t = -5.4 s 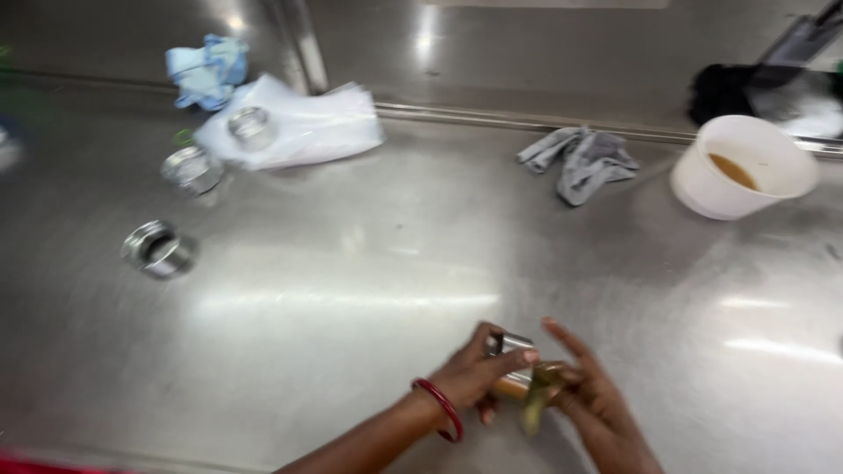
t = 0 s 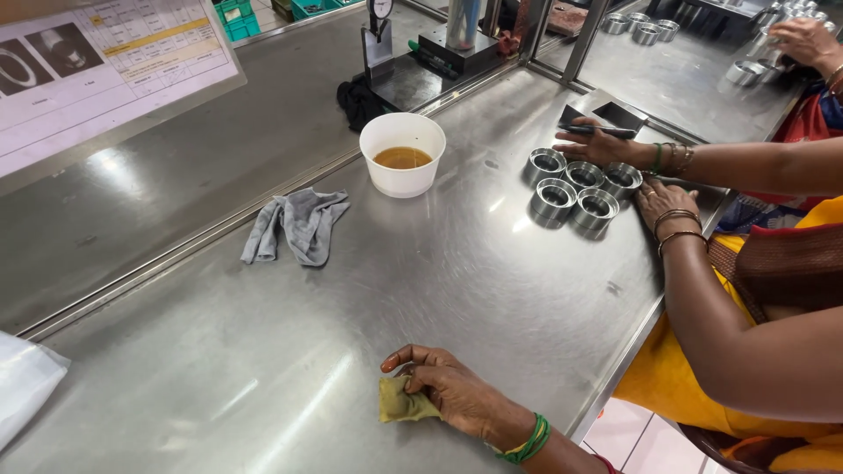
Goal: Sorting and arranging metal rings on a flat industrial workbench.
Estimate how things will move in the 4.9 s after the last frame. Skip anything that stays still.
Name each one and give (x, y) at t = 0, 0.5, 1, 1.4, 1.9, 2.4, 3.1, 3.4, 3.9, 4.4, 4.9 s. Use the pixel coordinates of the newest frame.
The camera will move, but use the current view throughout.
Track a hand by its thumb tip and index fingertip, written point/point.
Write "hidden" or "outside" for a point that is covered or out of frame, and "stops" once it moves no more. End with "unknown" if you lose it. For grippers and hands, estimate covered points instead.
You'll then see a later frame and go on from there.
yellow wiping pad: (404, 400) (403, 394) (490, 345) (571, 295) (468, 254) (338, 380) outside outside outside (357, 442) outside
machined metal ring: (544, 167) (544, 167) (544, 167) (544, 167) (386, 267) outside outside outside outside outside outside
machined metal ring: (584, 178) (584, 178) (584, 178) (584, 178) (422, 294) outside outside outside outside outside outside
machined metal ring: (622, 180) (622, 180) (622, 180) (622, 180) (465, 300) (344, 473) outside stops
machined metal ring: (553, 201) (553, 201) (553, 201) (553, 201) (442, 341) outside stops
machined metal ring: (595, 211) (595, 211) (595, 211) (595, 211) (497, 342) outside outside stops
right hand: (410, 386)/(388, 370) (409, 381)/(388, 363) (488, 326)/(474, 306) (575, 284)/(570, 270) (469, 240)/(460, 234) (343, 361)/(324, 352) outside outside outside (360, 421)/(340, 389) outside

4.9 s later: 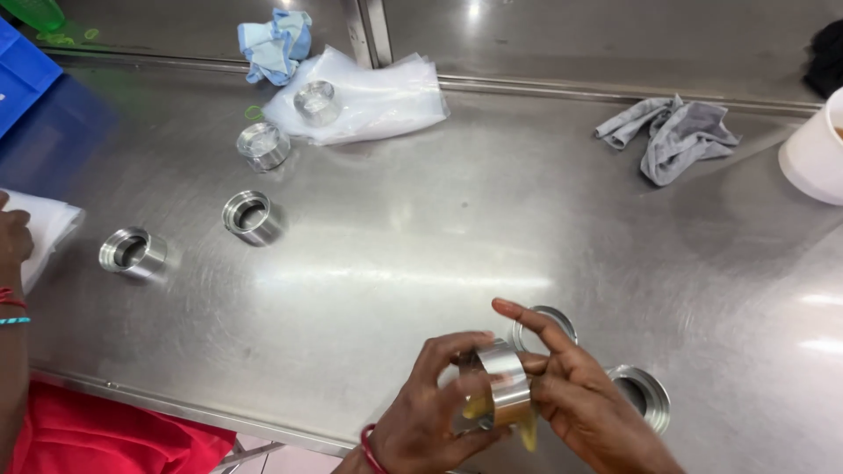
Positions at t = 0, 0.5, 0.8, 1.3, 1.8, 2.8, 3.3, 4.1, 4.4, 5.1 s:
yellow wiping pad: (522, 419) (676, 332) (632, 368) (554, 413) (684, 382) (773, 396) (571, 404) (642, 351) (623, 357) outside
machined metal ring: (494, 384) (374, 268) (343, 256) (343, 256) (343, 256) (343, 256) (343, 256) (343, 256) (259, 238) hidden
machined metal ring: (544, 334) (544, 334) (544, 334) (544, 334) (550, 338) (435, 286) (435, 286) (359, 287) (276, 255) hidden
machined metal ring: (511, 387) (511, 387) (506, 386) (528, 392) (387, 252) (387, 252) (387, 252) (358, 234) (290, 202) hidden
machined metal ring: (637, 399) (637, 399) (637, 399) (637, 399) (637, 399) (633, 407) (609, 402) (421, 262) (339, 215) hidden
left hand: (515, 444)/(503, 372) (408, 283)/(393, 237) (531, 425)/(515, 342) (548, 438)/(534, 354) (541, 386)/(567, 325) (611, 462)/(666, 388) (616, 471)/(612, 377) (446, 276)/(410, 234) (361, 227)/(322, 199) (699, 362)/(734, 316)
right hand: (522, 385)/(505, 317) (688, 325)/(686, 297) (657, 371)/(675, 315) (560, 402)/(537, 345) (694, 358)/(701, 324) (778, 365)/(796, 337) (624, 404)/(608, 340) (663, 357)/(651, 313) (641, 364)/(633, 318) outside

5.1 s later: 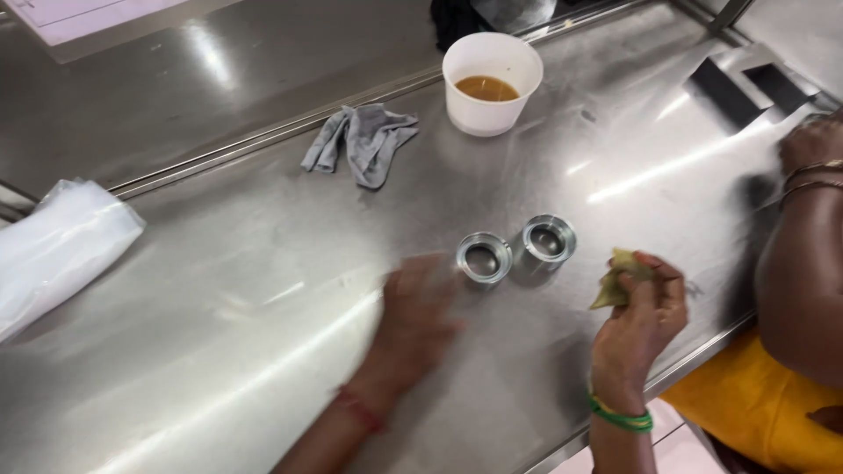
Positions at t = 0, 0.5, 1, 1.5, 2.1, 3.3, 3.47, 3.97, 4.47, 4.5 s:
yellow wiping pad: (619, 278) (600, 279) (366, 421) outside (477, 321) (381, 406) (419, 338) (450, 325) (581, 285) (586, 285)
machined metal ring: (483, 259) (429, 286) (289, 469) (322, 469) (56, 442) (56, 442) (56, 442) outside hidden hidden
machined metal ring: (547, 241) (492, 273) (328, 382) (328, 382) (365, 343) outside (225, 444) (28, 439) hidden hidden
left hand: (461, 325)/(458, 276) (467, 321)/(476, 281) (303, 443)/(300, 422) outside/(328, 418) (407, 372)/(404, 299) (373, 456)/(334, 398) (308, 420)/(274, 364) (119, 392)/(58, 393) (92, 350)/(51, 330) (92, 350)/(51, 330)
right hand: (631, 273)/(641, 258) (608, 274)/(615, 253) (398, 414)/(374, 390) (372, 446)/(332, 406) (473, 304)/(481, 267) (403, 398)/(363, 363) (431, 340)/(405, 303) (467, 324)/(447, 278) (578, 282)/(586, 253) (587, 279)/(598, 248)

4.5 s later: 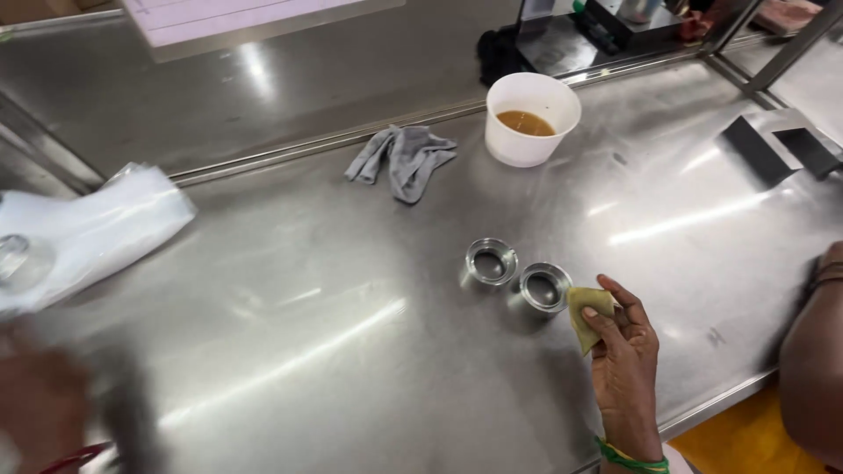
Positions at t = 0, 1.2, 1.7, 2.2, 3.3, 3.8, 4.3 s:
yellow wiping pad: (589, 316) (534, 93) (560, 31) (588, 105) (356, 451) (459, 348) (447, 405)
machined metal ring: (490, 262) hidden hidden (335, 360) (360, 438) (236, 415) (67, 429)
machined metal ring: (544, 288) (544, 288) (544, 288) (544, 288) (544, 288) (544, 288) (411, 397)
right hand: (590, 310)/(603, 281) (536, 83)/(528, 77) (568, 24)/(559, 16) (591, 104)/(587, 90) (393, 431)/(349, 376) (463, 342)/(452, 295) (457, 403)/(441, 342)

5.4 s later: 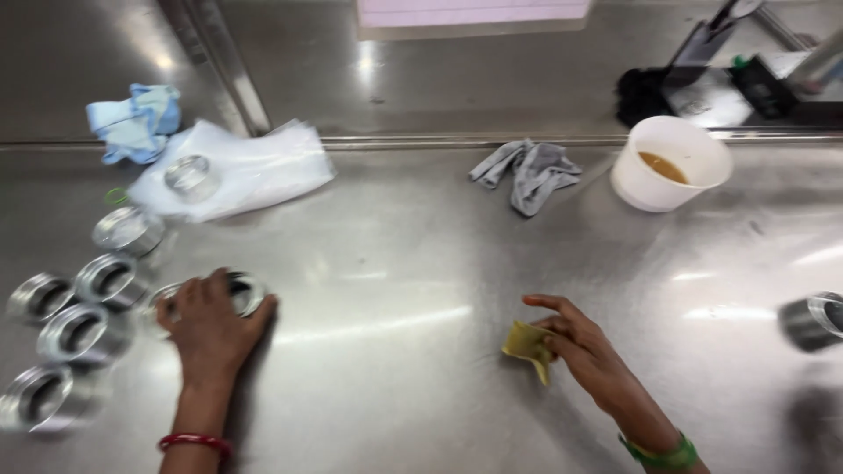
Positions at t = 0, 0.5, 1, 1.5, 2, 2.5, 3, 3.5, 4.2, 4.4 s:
yellow wiping pad: (528, 346) (603, 204) (739, 340) (588, 372) (472, 405) (447, 443) (585, 350) (697, 353) (461, 427) (471, 462)
machined metal ring: (171, 309) hidden hidden hidden (79, 361) stops
machined metal ring: (240, 294) (168, 291) (153, 299) (135, 309) stops
machined metal ring: (814, 320) (814, 320) (794, 313) (512, 334) (451, 397) (458, 432) (311, 370) (132, 362) stops
machined metal ring: hidden hidden hidden hidden hidden hidden (780, 317) (724, 316) (439, 414) (466, 437)
left hand: (272, 302)/(220, 274) (200, 296)/(143, 289) unknown
right hand: (552, 335)/(533, 302) (628, 199)/(622, 172) (774, 322)/(792, 308) (603, 355)/(568, 338) (479, 407)/(466, 342) (475, 418)/(439, 360) (605, 341)/(605, 297) (717, 335)/(717, 315) (466, 417)/(442, 366) (473, 420)/(439, 361)

